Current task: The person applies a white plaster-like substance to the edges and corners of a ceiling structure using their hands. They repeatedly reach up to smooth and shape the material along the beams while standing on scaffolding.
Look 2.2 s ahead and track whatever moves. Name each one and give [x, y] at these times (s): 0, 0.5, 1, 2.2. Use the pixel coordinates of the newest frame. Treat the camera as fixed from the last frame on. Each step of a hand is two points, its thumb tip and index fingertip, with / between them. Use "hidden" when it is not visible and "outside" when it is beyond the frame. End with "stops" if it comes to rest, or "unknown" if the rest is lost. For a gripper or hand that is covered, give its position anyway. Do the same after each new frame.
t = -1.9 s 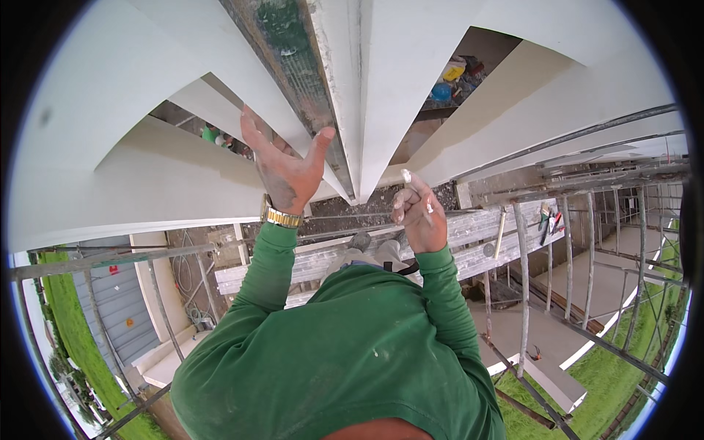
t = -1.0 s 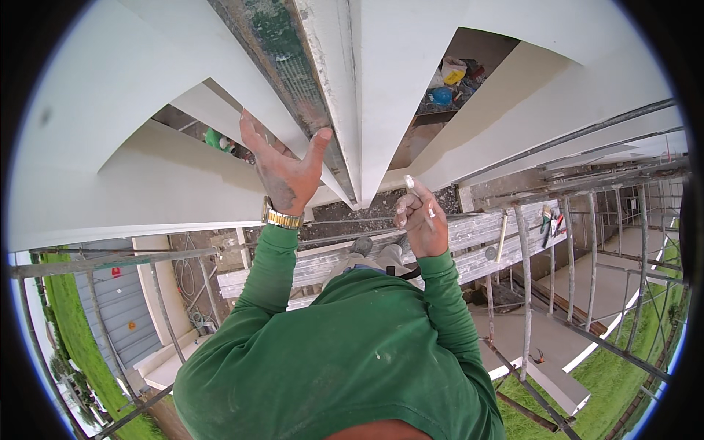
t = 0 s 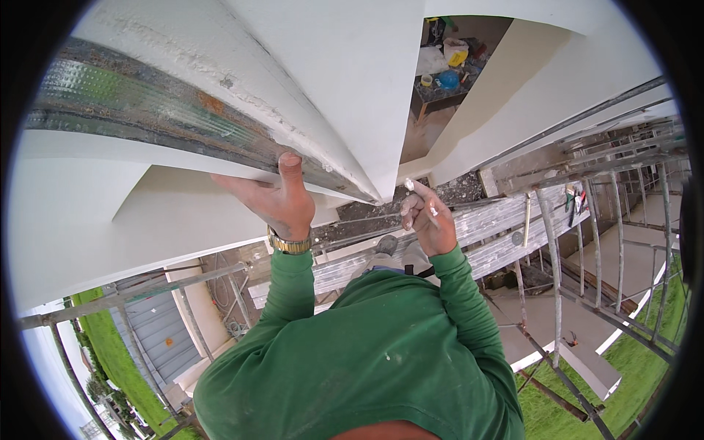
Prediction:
left hand: [286, 149]/[215, 148] [292, 151]/[211, 140] [303, 158]/[211, 145] unknown
right hand: [432, 199]/[410, 183] [422, 200]/[401, 186] [425, 202]/[403, 188] [418, 176]/[406, 170]

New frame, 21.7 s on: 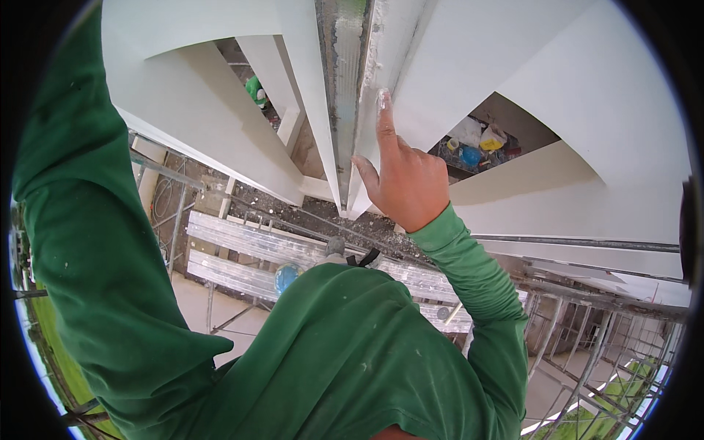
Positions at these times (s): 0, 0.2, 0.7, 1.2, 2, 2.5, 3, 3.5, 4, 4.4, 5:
right hand: [362, 166]/[386, 102] [368, 173]/[378, 122] [386, 229]/[395, 200] [428, 305]/[426, 307] [356, 230]/[363, 217] [302, 166]/[334, 139] [260, 143]/[323, 110] [265, 123]/[297, 111] [205, 124]/[298, 21] [250, 229]/[264, 185] [380, 266]/[394, 250]

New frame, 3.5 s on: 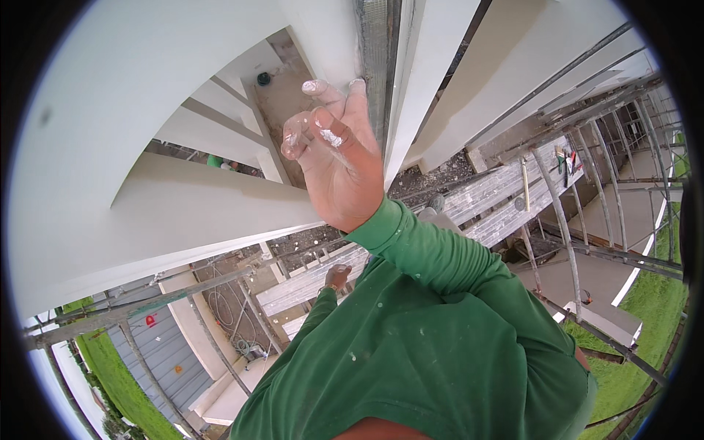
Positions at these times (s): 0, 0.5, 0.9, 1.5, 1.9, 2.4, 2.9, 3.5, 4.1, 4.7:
left hand: [346, 265]/[342, 267] [315, 262]/[312, 263] [340, 280]/[340, 282] [359, 277]/[354, 278] [372, 285]/[361, 286] [377, 331]/[375, 327] [380, 327]/[372, 327] [388, 339]/[383, 336] [388, 340]/[384, 338] [390, 331]/[386, 328]
right hand: [323, 115]/[333, 91] [320, 105]/outside [354, 251]/[330, 203] [464, 196]/[461, 175] [468, 207]/[466, 187] [443, 199]/[434, 186] [374, 176]/[375, 151] [369, 170]/[369, 153] [365, 172]/[368, 150] [365, 152]/[370, 124]

